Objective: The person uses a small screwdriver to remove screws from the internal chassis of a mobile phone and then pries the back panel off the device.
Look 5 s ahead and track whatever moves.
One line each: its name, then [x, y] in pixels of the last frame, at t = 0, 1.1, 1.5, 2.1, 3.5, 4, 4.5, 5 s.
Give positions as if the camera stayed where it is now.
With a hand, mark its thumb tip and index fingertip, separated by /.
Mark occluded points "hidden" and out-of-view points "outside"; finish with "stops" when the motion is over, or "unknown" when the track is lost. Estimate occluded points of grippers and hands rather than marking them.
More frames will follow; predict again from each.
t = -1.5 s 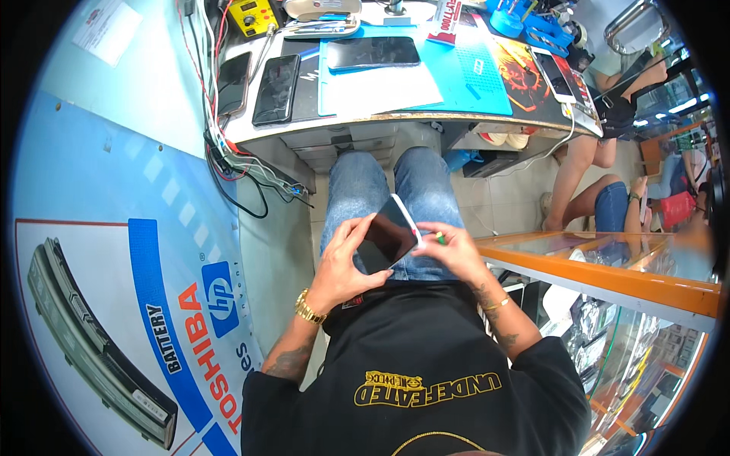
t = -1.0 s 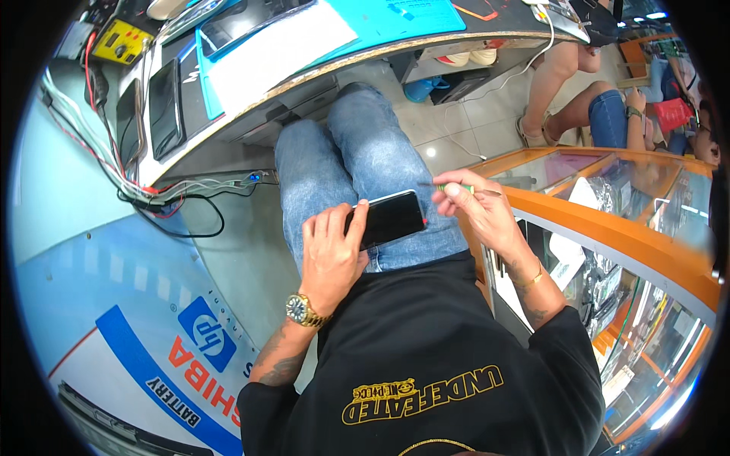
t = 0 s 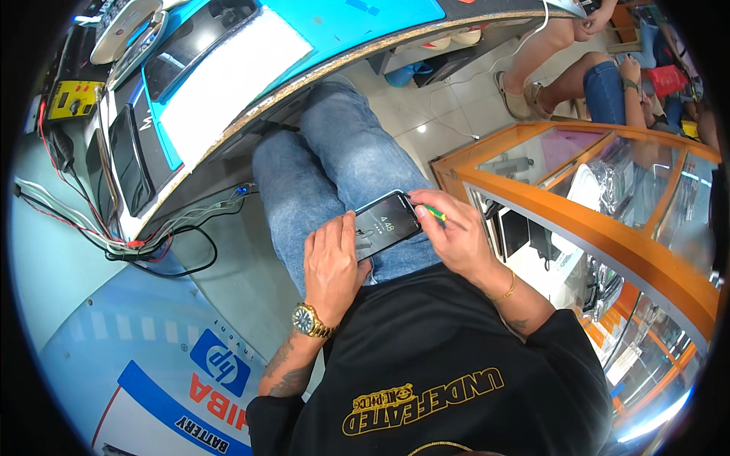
light blue smartphone (main body): [374, 228] [372, 231] [369, 232] [367, 234] [377, 229] [339, 221] [197, 174] [227, 133]
light blue phone back panel: hidden hidden hidden hidden hidden [347, 218] [201, 172] [232, 132]
green-handled pry tool: [436, 213] [428, 209] [446, 189] [419, 214] [425, 177] [438, 94] hidden hidden
left hand: [360, 263]/[350, 213] [366, 264]/[351, 216] [353, 260]/[348, 220] [354, 260]/[349, 220] [356, 257]/[359, 208] [339, 274]/[334, 210] [150, 210]/[225, 166] [176, 133]/[265, 124]
right hand: [417, 210]/[416, 198] [413, 207]/[409, 197] [428, 195]/[418, 194] [411, 219]/[410, 214] [412, 182]/[405, 185] [425, 99]/[398, 88] [290, 95]/[291, 73] [303, 127]/[207, 46]

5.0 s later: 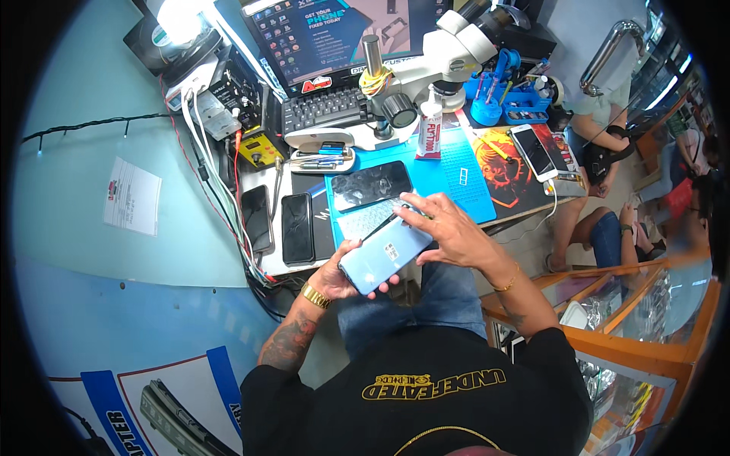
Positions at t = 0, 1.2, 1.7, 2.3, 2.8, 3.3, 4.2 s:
light blue smartphone (main body): [386, 251] [385, 231] [388, 225] [389, 221] [389, 221] [389, 221] hidden
light blue phone back panel: [386, 251] [386, 226] [388, 220] [380, 191] [371, 182] [380, 185] [377, 186]
green-handled pry tool: hidden hidden hidden [442, 159] [491, 173] [498, 170] [409, 182]
left hand: [350, 235]/[395, 251] [358, 263]/[340, 241] [363, 257]/[348, 229] [341, 197]/[342, 192] [337, 184]/[328, 176] [342, 184]/[335, 173] unknown
right hand: [421, 262]/[398, 208] [419, 239]/[390, 188] [417, 235]/[395, 192] [429, 172]/[426, 158] [474, 182]/[475, 174] [486, 182]/[489, 178] [419, 185]/[419, 167]

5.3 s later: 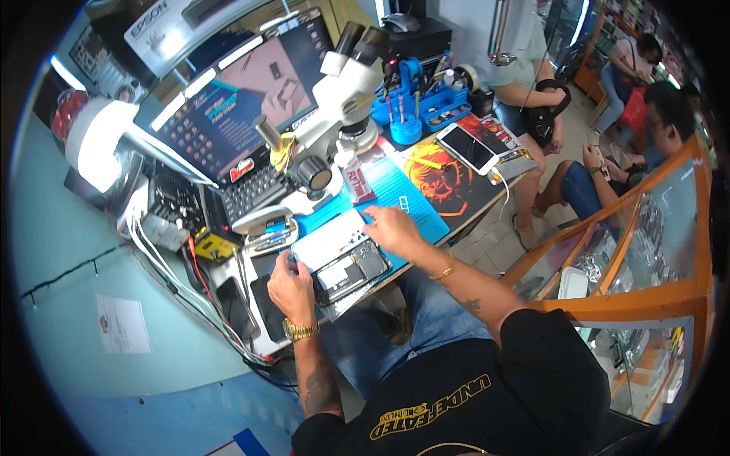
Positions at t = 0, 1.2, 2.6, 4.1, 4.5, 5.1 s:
light blue phone back panel: [330, 239] [431, 192] stops
small yellow-green screwdriver: hidden hidden [367, 227] [325, 249] [329, 241] [332, 244]
left hand: [298, 264]/[288, 253] [361, 290]/[364, 281] [362, 295]/[338, 274] [366, 274]/[335, 247] [350, 252]/[336, 235] [357, 267]/[335, 253]
right hand: [364, 229]/[366, 215] [471, 179]/[470, 168] [374, 231]/[368, 221] [327, 249]/[313, 237] [329, 242]/[300, 233] [329, 243]/[305, 240]

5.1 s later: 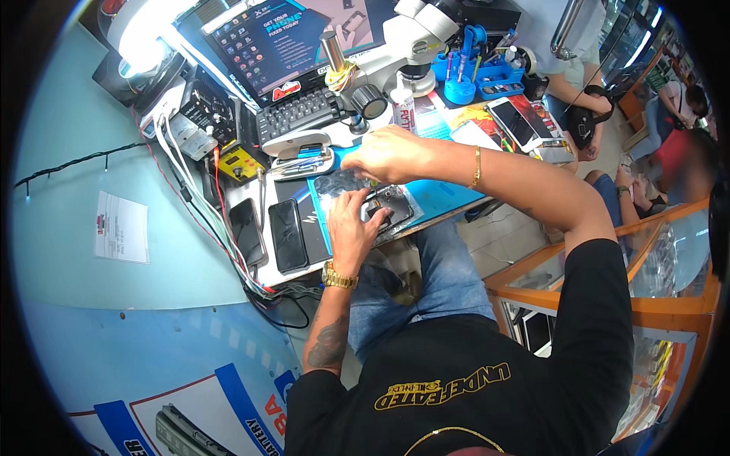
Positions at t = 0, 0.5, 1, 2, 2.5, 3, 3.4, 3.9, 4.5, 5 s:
small yellow-green screwdriver: [370, 178] [374, 180] [375, 180] [396, 172] [393, 164] [391, 161] [395, 160] [396, 161] [392, 161] [407, 175]
white hinged tool case: [300, 158] [300, 158] [300, 158] [300, 158] [300, 157] [302, 156] [301, 154] [299, 152] [288, 158] [286, 165]
left hand: [386, 210]/[368, 190] [377, 201]/[374, 194] [369, 203]/[373, 194] [386, 190]/[382, 182] [321, 182]/[312, 180] [336, 183]/[326, 177] [303, 176]/[298, 169] [310, 170]/[308, 171] [303, 177]/[299, 177] [391, 233]/[366, 204]
right hand: [367, 176]/[342, 168] [373, 180]/[353, 168] [372, 180]/[358, 164] [390, 170]/[382, 152] [400, 158]/[395, 149] [397, 155]/[392, 145] [401, 156]/[396, 145] [404, 156]/[399, 146] [401, 156]/[395, 146] [402, 173]/[399, 158]

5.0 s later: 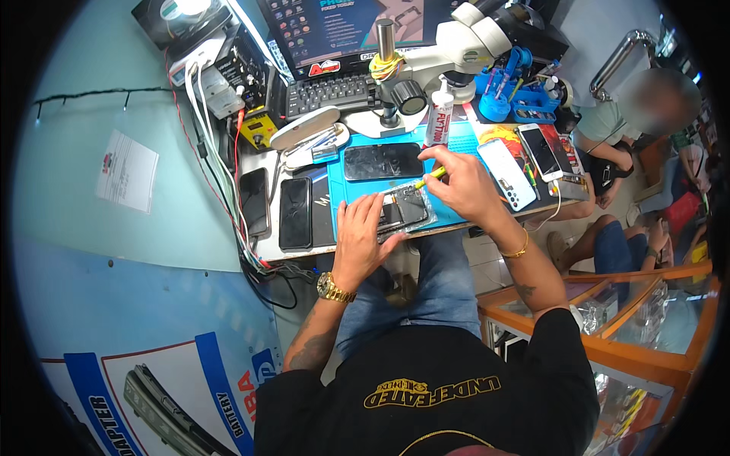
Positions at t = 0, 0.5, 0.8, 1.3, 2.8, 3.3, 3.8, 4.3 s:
small yellow-green screwdriver: [430, 178] [421, 185] [421, 186] [416, 188] [406, 187] [404, 187] [416, 178] [422, 197]
left hand: [401, 232]/[383, 197] [403, 227]/[385, 194] [404, 226]/[387, 193] [407, 226]/[398, 196] [408, 224]/[399, 201] [409, 223]/[400, 201] [400, 203]/[399, 198] [394, 217]/[395, 192]
right hand: [426, 174]/[426, 159] [417, 186]/[413, 167] [417, 186]/[414, 170] [416, 191]/[403, 177] [409, 190]/[399, 179] [403, 189]/[387, 175] [418, 181]/[400, 160] [419, 196]/[406, 175]

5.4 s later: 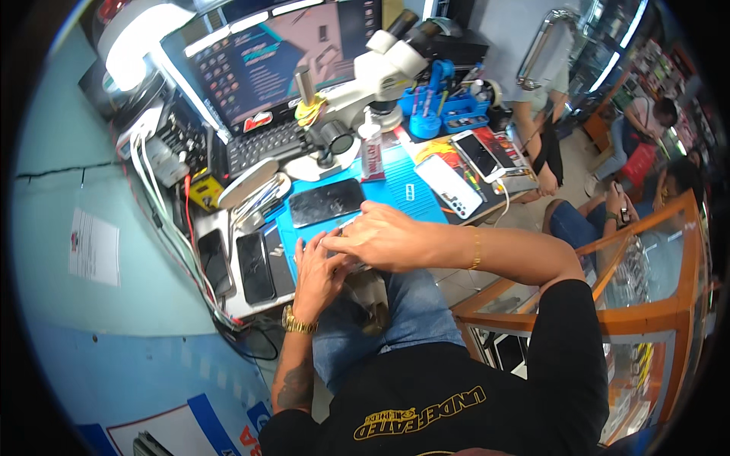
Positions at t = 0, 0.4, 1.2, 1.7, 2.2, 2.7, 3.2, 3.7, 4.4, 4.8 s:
small yellow-green screwdriver: [346, 249] [357, 245] [357, 246] [353, 242] [373, 225] [387, 223] [384, 234] [375, 236] [385, 232] [387, 232]
left hand: [349, 269]/[354, 254] [353, 266]/[356, 253] [362, 257]/[359, 252] [362, 260]/[360, 250] [357, 249]/[355, 244] [369, 250]/[362, 235] [372, 252]/[371, 239] [385, 249]/[379, 239] [389, 244]/[385, 238] [388, 245]/[385, 239]
right hand: [359, 254]/[327, 245] [361, 253]/[344, 244] [363, 253]/[350, 238] [359, 247]/[342, 234] [368, 228]/[356, 212] [383, 223]/[374, 208] [383, 237]/[372, 225] [387, 242]/[361, 231] [387, 234]/[369, 221] [394, 235]/[372, 220]

